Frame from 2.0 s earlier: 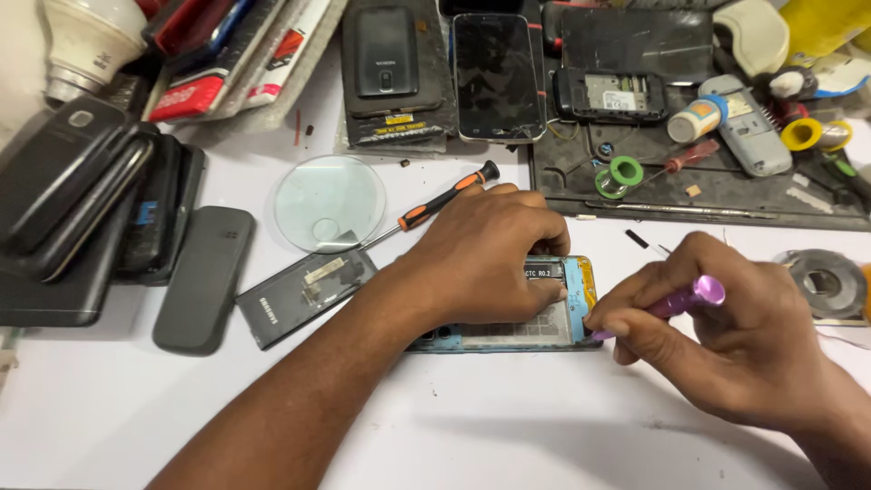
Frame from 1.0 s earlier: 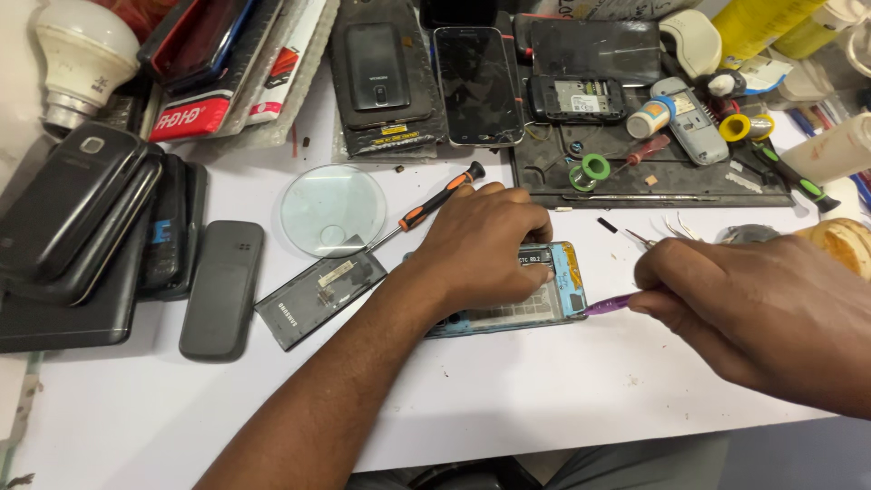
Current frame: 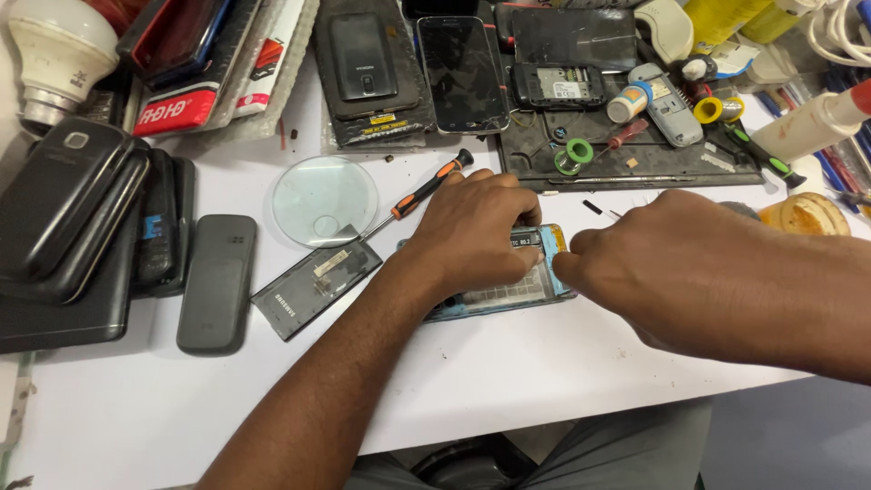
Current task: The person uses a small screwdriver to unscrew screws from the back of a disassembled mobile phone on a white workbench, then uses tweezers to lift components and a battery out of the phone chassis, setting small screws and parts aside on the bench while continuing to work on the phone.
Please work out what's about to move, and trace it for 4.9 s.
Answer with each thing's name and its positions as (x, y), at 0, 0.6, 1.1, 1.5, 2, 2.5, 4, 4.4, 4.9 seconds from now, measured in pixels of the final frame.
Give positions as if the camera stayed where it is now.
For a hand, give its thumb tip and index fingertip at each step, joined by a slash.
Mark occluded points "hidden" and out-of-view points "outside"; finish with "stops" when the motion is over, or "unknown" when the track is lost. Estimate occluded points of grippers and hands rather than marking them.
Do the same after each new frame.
light blue opened smartphone: (487, 276) (504, 276) (596, 263) (599, 255) (606, 247) (616, 244) (605, 234) (602, 233) (627, 231)
purple precision screwdriver: (653, 268) (655, 269) (760, 262) (743, 255) (760, 245) (783, 239) (758, 229) (751, 226) (783, 200)
left hand: (531, 262)/(524, 235) (547, 263)/(540, 236) (634, 250)/(630, 224) (639, 243)/(632, 218) (644, 234)/(638, 212) (653, 231)/(647, 207) (642, 222)/(633, 200) (639, 221)/(631, 201) (667, 218)/(660, 190)
right hand: (631, 289)/(608, 275) (631, 278)/(634, 236) (775, 284)/(751, 271) (756, 276)/(752, 251) (771, 266)/(763, 244) (784, 263)/(773, 239) (770, 245)/(753, 225) (759, 246)/(740, 224) (777, 203)/(780, 196)

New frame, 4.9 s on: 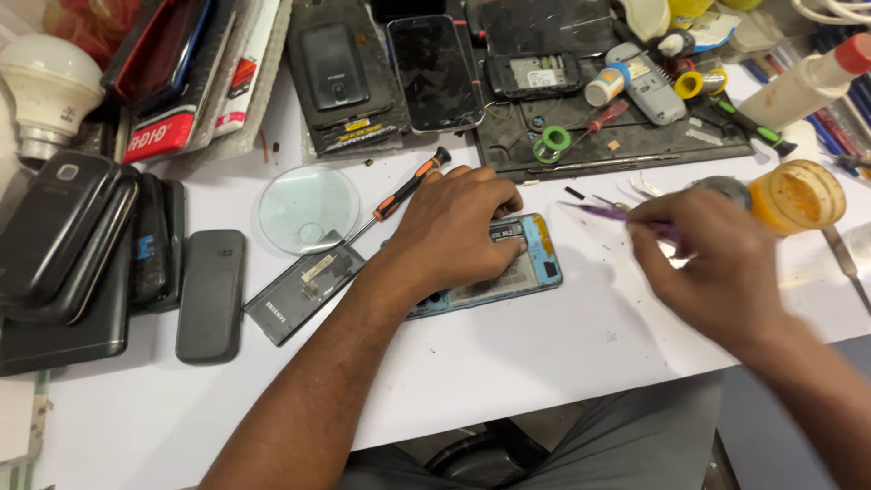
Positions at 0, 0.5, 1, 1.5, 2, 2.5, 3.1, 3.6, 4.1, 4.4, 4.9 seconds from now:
light blue opened smartphone: (475, 267) (584, 294) (733, 407) (789, 377) (810, 360) (849, 351) (854, 363) (800, 330) (692, 277) (663, 243) (617, 237)
purple precision screwdriver: (640, 220) (735, 259) outside (869, 335) outside outside outside (638, 210) stops
left hand: (515, 250)/(510, 215) (623, 351)/(587, 244) (769, 400)/(758, 346) (797, 365)/(822, 361) (824, 354)/(839, 356) (846, 355)/(867, 356) (857, 357)/outside (816, 318)/(804, 309) (709, 265)/(694, 259) (676, 229)/(670, 219) (628, 222)/(623, 211)
right hand: (632, 224)/(634, 215) (737, 266)/(747, 261) outside outside outside outside outside (869, 316)/outside (737, 261)/(748, 257) (756, 252)/(760, 250) (704, 274)/(708, 267)

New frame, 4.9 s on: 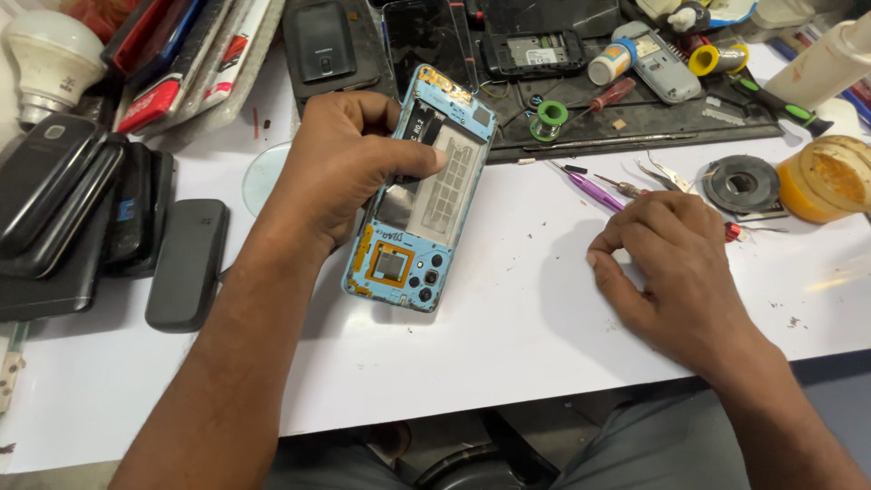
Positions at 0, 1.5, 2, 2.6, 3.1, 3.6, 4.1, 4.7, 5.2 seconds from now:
light blue opened smartphone: (421, 189) (357, 214) (379, 199) (399, 168) (425, 163) (392, 153) (429, 180) (525, 199) (542, 166)
left hand: (433, 160)/(431, 143) (371, 184)/(367, 167) (393, 168)/(388, 151) (412, 137)/(405, 127) (437, 132)/(432, 119) (402, 122)/(398, 110) (443, 154)/(441, 141) (552, 182)/(549, 170) (559, 150)/(553, 169)
right hand: (602, 264)/(607, 253) (521, 231)/(527, 221) (511, 231)/(519, 223) (520, 212)/(528, 205) (554, 136)/(563, 126) (472, 102)/(470, 88) (546, 89)/(561, 91) (597, 151)/(585, 134) (620, 131)/(607, 123)

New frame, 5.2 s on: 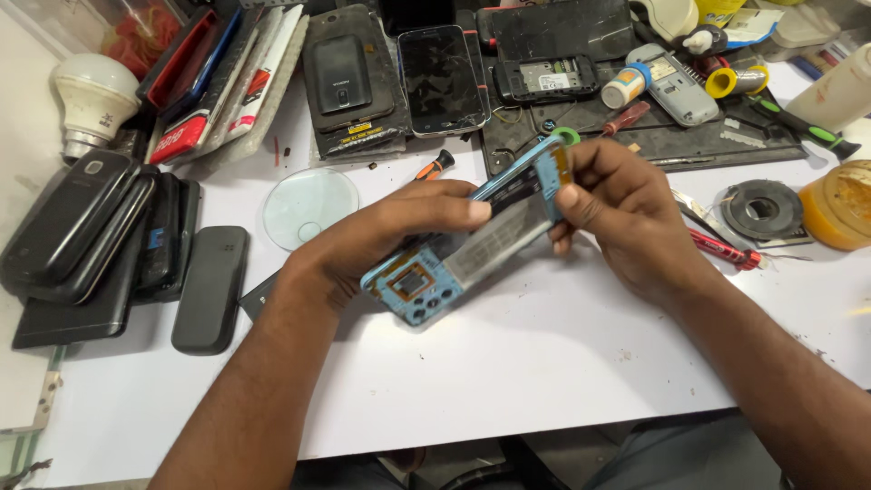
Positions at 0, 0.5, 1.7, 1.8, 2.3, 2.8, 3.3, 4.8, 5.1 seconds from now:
light blue opened smartphone: (471, 231) (474, 269) (488, 245) (493, 244) (498, 242) (498, 260) (488, 302) (483, 314) (483, 314)
curved metal tweezers: (695, 215) (695, 215) (695, 215) (695, 215) (695, 215) (695, 215) (695, 215) (528, 180) (501, 157)
left hand: (475, 222)/(488, 232) (509, 333)/(501, 241) (558, 269)/(561, 252) (557, 265)/(570, 256) (566, 256)/(577, 252) (557, 272)/(575, 266) (533, 275)/(541, 261) (497, 255)/(492, 218) (445, 220)/(451, 213)
right hand: (565, 189)/(553, 176) (634, 196)/(623, 188) (638, 218)/(643, 211) (623, 229)/(634, 223) (607, 233)/(620, 228) (627, 227)/(642, 210) (577, 257)/(578, 258) (505, 203)/(521, 207) (492, 187)/(494, 199)

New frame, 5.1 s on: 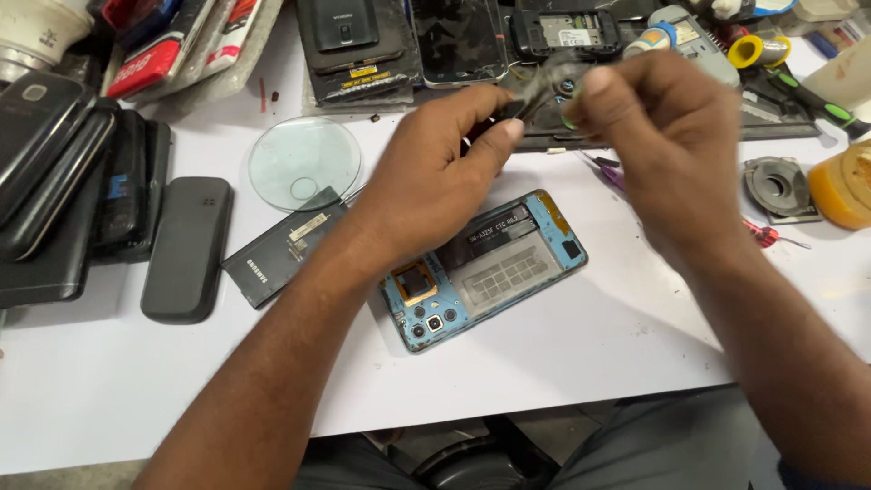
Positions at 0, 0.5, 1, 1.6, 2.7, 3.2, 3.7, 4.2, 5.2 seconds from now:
purple precision screwdriver: (619, 181) (619, 181) (619, 181) (619, 181) (619, 181) (687, 186) (655, 179) (616, 183) (618, 178)
curved metal tweezers: (514, 109) (523, 192) (540, 203) (549, 206) (542, 217) (531, 225) (514, 229) (499, 225) (499, 227)
left hand: (526, 130)/(526, 125) (544, 195)/(527, 191) (554, 203)/(539, 203) (566, 204)/(556, 200) (561, 222)/(542, 218) (553, 230)/(535, 229) (533, 232)/(517, 234) (519, 230)/(502, 233) (520, 234)/(499, 233)
right hand: (594, 86)/(590, 106) (701, 102)/(704, 127) (712, 118)/(717, 145) (709, 125)/(716, 153) (712, 205)/(721, 191) (734, 227)/(743, 211) (678, 215)/(689, 191) (604, 211)/(617, 188) (618, 214)/(640, 200)

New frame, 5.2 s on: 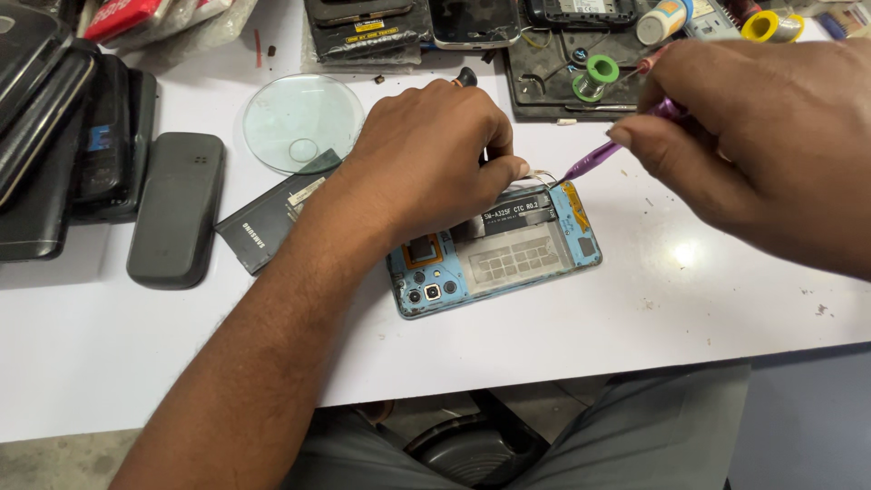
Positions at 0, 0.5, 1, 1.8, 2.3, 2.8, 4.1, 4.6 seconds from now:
purple precision screwdriver: (619, 142) (616, 147) (617, 140) (758, 118) hidden hidden (776, 176) (784, 182)
curved metal tweezers: (493, 165) (492, 165) (491, 163) (499, 159) (497, 81) (466, 74) (572, 191) (578, 193)
left hand: (517, 173)/(492, 173) (513, 174)/(491, 170) (511, 171)/(490, 168) (524, 164)/(495, 162) (529, 91)/(485, 115) (472, 128)/(455, 109) (584, 208)/(581, 192) (590, 211)/(585, 196)
right hand: (638, 142)/(664, 128) (631, 149)/(644, 130) (624, 135)/(633, 91) (765, 72)/(756, 29) (569, 183)/(570, 173) (535, 92)/(557, 88) (854, 118)/(815, 147) (866, 108)/(827, 140)

